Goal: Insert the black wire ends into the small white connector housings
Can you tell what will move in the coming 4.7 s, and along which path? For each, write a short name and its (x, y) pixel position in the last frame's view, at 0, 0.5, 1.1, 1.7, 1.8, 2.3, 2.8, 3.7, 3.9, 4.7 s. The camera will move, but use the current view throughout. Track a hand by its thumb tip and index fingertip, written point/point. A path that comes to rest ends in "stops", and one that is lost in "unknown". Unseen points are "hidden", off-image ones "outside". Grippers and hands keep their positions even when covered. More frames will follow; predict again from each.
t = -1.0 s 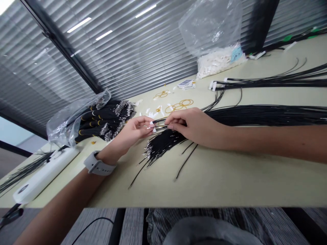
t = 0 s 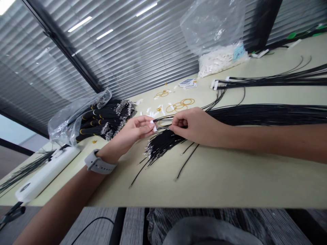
white connector with black wires: (153, 126) (153, 126) (156, 128) (158, 129) (159, 130) (159, 129) (159, 131) (162, 131) (164, 136) (161, 130)
left hand: (156, 126)/(156, 123) (157, 125)/(155, 122) (159, 128)/(159, 124) (161, 128)/(161, 125) (162, 128)/(162, 126) (162, 128)/(163, 126) (163, 130)/(162, 126) (167, 132)/(164, 127) (170, 135)/(164, 134) (164, 129)/(164, 127)
right hand: (174, 128)/(177, 133) (173, 131)/(178, 135) (170, 130)/(175, 133) (168, 132)/(167, 129) (168, 132)/(164, 124) (168, 131)/(165, 124) (167, 137)/(164, 125) (168, 136)/(162, 128) (169, 140)/(162, 134) (169, 140)/(164, 131)

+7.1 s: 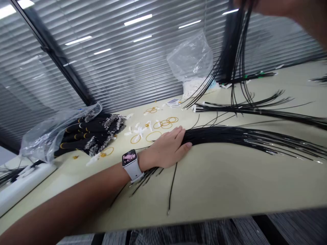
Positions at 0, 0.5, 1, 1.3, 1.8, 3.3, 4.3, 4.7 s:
white connector with black wires: hidden hidden (197, 54) (189, 103) (185, 106) stops
small white connector housing: hidden hidden hidden hidden (144, 128) (146, 139) (141, 139) (141, 139)
left hand: (192, 143)/(186, 131) (191, 144)/(190, 132) (189, 143)/(193, 136) (192, 147)/(193, 136) (145, 129)/(144, 128) (150, 143)/(151, 138) (145, 144)/(142, 140) (145, 143)/(142, 138)

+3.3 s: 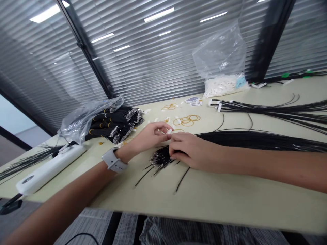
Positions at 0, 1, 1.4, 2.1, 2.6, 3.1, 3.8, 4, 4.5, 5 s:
left hand: (173, 136)/(173, 131) (169, 136)/(165, 132) (169, 135)/(165, 131) (170, 137)/(168, 134) (169, 135)/(166, 133) (169, 134)/(166, 132) (167, 134)/(166, 132) (168, 136)/(166, 133) (170, 139)/(168, 135) (170, 139)/(169, 136)
right hand: (173, 154)/(173, 157) (178, 132)/(178, 135) (179, 132)/(182, 136) (180, 130)/(182, 134) (180, 132)/(183, 136) (181, 130)/(183, 134) (182, 130)/(185, 134) (183, 133)/(185, 136) (181, 133)/(182, 135) (180, 134)/(182, 136)

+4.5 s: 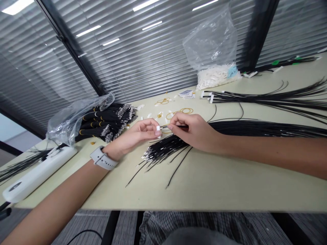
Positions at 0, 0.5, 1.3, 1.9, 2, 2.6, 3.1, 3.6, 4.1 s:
small white connector housing: (158, 130) (158, 130) (158, 129) (158, 129) (158, 129) (162, 134) (161, 136) (163, 138) (161, 131)
thin black wire: (178, 127) (177, 127) (177, 127) (177, 127) (177, 127) (179, 132) (179, 132) (179, 134) (175, 124)
left hand: (161, 134)/(159, 131) (161, 134)/(160, 132) (161, 134)/(160, 131) (161, 134)/(159, 131) (161, 134)/(159, 130) (168, 142)/(164, 137) (167, 143)/(163, 139) (167, 142)/(164, 141) (166, 135)/(164, 134)
right hand: (171, 127)/(173, 130) (171, 128)/(173, 130) (171, 129)/(173, 130) (171, 130)/(173, 130) (170, 130)/(172, 131) (171, 134)/(173, 135) (169, 134)/(172, 138) (170, 136)/(171, 141) (174, 125)/(174, 127)

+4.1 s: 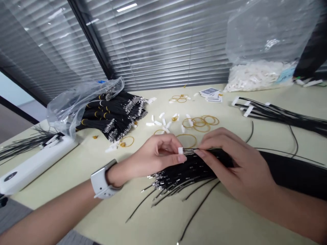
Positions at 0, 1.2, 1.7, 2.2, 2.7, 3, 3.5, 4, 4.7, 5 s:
small white connector housing: (180, 151) (180, 154) (182, 154) (180, 157) (180, 157) (176, 146) (177, 146) (176, 148) (175, 145) (175, 145)
thin black wire: (204, 150) (192, 152) (194, 154) (190, 155) (187, 154) (193, 143) (197, 141) (194, 142) (194, 139) (194, 139)
left hand: (188, 160)/(183, 156) (189, 160)/(180, 157) (190, 163)/(183, 157) (187, 166)/(182, 162) (188, 165)/(181, 162) (186, 154)/(178, 148) (181, 148)/(179, 144) (180, 148)/(178, 146) (178, 145)/(177, 146) (178, 146)/(176, 145)
right hand: (202, 151)/(202, 155) (204, 162)/(196, 164) (202, 160)/(202, 166) (202, 159)/(194, 162) (198, 157)/(193, 161) (205, 152)/(199, 154) (195, 165)/(194, 172) (195, 155)/(198, 160) (200, 155)/(200, 159) (199, 158)/(199, 163)

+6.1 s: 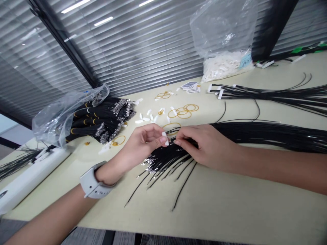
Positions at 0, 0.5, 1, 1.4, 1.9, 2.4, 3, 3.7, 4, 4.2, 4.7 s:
small white connector housing: (166, 139) (163, 133) (162, 133) (162, 132) (164, 136) (168, 141) (163, 133) (162, 133) (163, 135) (164, 135) (166, 137)
left hand: (170, 139)/(166, 136) (166, 133)/(163, 133) (165, 133)/(164, 132) (164, 132)/(163, 132) (168, 137)/(166, 134) (172, 145)/(169, 139) (168, 134)/(165, 131) (166, 133)/(164, 132) (166, 134)/(165, 133) (167, 135)/(166, 133) (169, 138)/(167, 135)
right hand: (179, 141)/(181, 145) (180, 137)/(181, 141) (177, 140)/(177, 139) (181, 137)/(178, 139) (179, 140)/(178, 144) (180, 142)/(176, 147) (180, 145)/(179, 145) stops

